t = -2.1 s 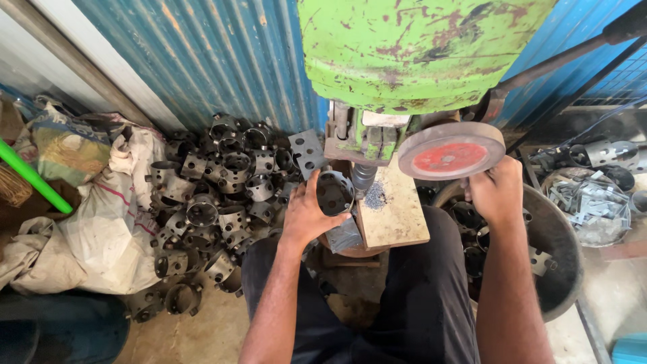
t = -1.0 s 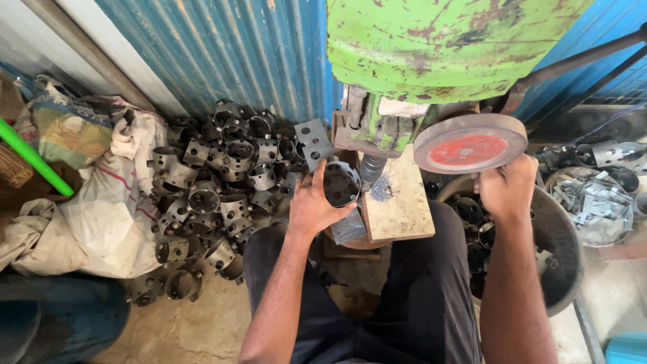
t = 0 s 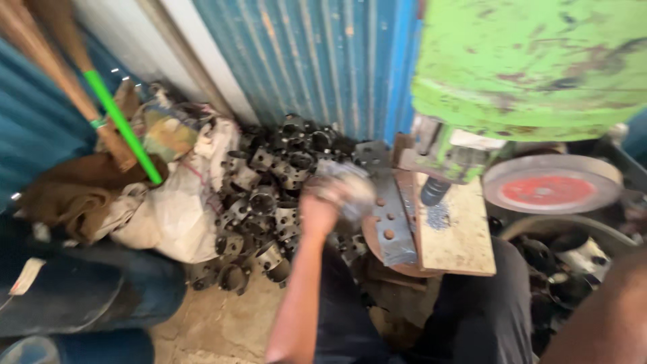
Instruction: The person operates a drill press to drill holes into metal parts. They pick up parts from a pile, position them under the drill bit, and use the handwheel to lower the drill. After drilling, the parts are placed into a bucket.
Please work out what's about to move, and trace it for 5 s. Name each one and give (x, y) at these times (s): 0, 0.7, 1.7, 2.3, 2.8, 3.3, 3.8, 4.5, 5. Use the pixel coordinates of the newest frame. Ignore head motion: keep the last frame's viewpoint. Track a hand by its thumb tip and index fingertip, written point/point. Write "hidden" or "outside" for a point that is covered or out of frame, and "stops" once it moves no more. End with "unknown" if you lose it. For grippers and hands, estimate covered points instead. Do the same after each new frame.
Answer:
perforated steel ring with studs: hidden hidden (625, 317) (549, 264) (394, 275) (395, 246) (407, 215) (405, 223) (400, 210)
drill press feed lever with black grips: (616, 142) (619, 136) outside (620, 130) (611, 134) (613, 132) (616, 129) (615, 128) (608, 127)
left hand: (351, 190)/(331, 167) (581, 283)/(575, 239) outside outside outside outside outside outside/(636, 321) (412, 235)/(390, 181)
right hand: (642, 221)/(623, 214) (639, 242)/(640, 232) (569, 298)/(580, 313) (604, 291)/(604, 276) (429, 254)/(407, 251) (399, 252)/(395, 253) (419, 245)/(411, 237) outside/(624, 162) outside/(606, 130)

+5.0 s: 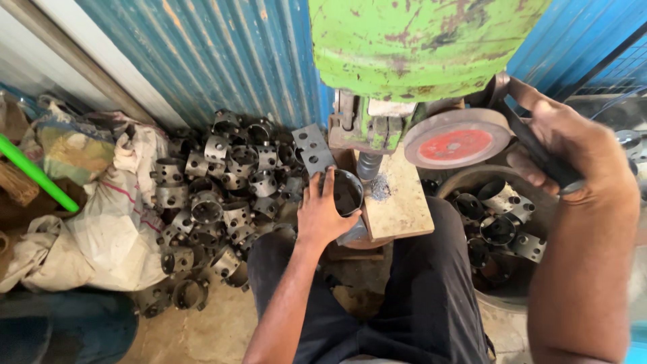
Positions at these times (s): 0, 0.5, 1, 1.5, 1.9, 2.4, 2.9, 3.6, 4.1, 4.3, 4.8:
right hand: (543, 113)/(499, 93) (558, 98)/(502, 95) (505, 129)/(491, 71) (492, 126)/(488, 71) (496, 131)/(507, 74) (491, 140)/(510, 78) (478, 141)/(465, 138) (474, 147)/(466, 147) (469, 148)/(460, 149) stops

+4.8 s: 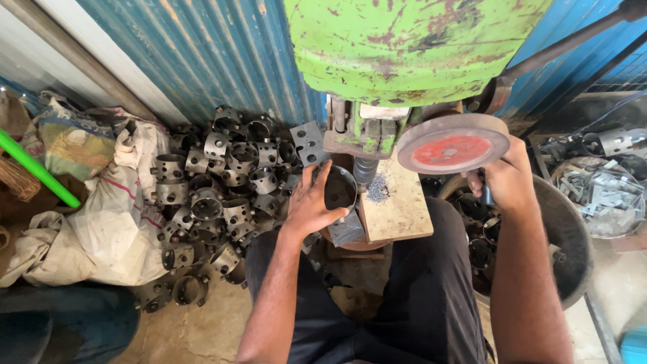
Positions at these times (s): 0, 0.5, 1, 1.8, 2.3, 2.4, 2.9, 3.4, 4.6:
left hand: (344, 215)/(327, 162) (345, 215)/(322, 162) (344, 215)/(324, 163) (344, 216)/(324, 164) (347, 214)/(322, 164) (347, 208)/(311, 172) (346, 212)/(318, 163) stops
right hand: (472, 149)/(463, 150) (471, 150)/(462, 152) (483, 149)/(471, 124) (484, 143)/(471, 128) (514, 136)/(508, 110) (513, 126)/(502, 104) (507, 153)/(481, 117) (508, 152)/(480, 123) (484, 151)/(465, 146)

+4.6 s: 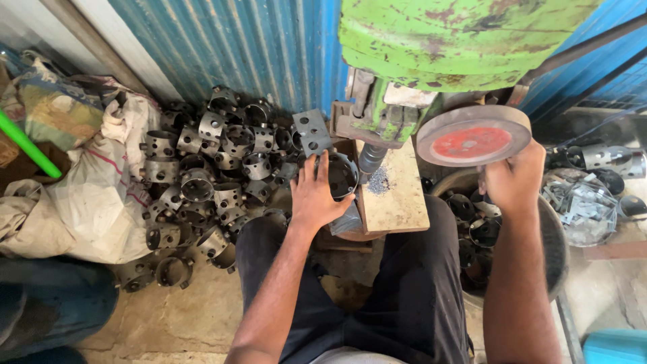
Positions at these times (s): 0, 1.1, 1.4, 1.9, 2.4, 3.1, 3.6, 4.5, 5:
right hand: (492, 146)/(474, 139) (522, 148)/(492, 129) (507, 142)/(491, 123) (494, 142)/(477, 142) (494, 142)/(479, 128) (492, 141)/(483, 121) (491, 143)/(480, 120) (484, 137)/(473, 123) (522, 140)/(510, 146)

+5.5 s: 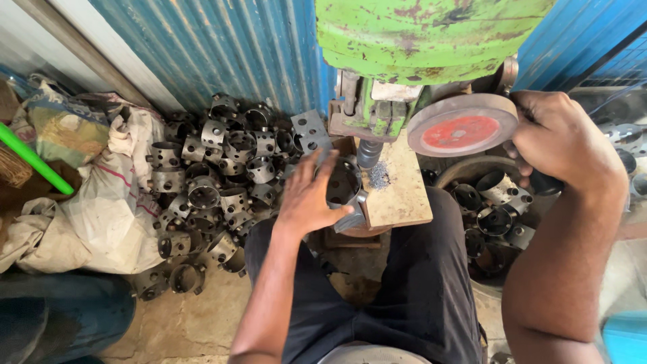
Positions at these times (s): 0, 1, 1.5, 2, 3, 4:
right hand: (522, 132)/(505, 132) (514, 128)/(501, 133) (513, 128)/(493, 126) (491, 125)/(473, 121) (492, 125)/(476, 124) (487, 119)/(477, 110)

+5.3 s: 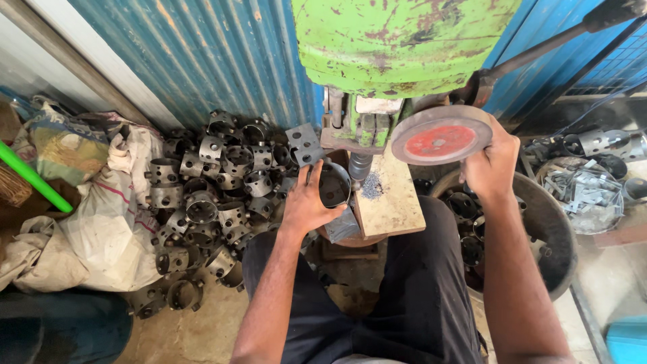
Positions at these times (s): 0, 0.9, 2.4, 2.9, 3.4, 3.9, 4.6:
left hand: (342, 210)/(318, 160) (327, 209)/(305, 162) (345, 209)/(324, 160) stops
right hand: (469, 133)/(456, 115) (497, 131)/(485, 138) (492, 133)/(473, 130) (471, 133)/(459, 125) (469, 132)/(462, 123) (469, 135)/(467, 113) (466, 136)/(469, 113)

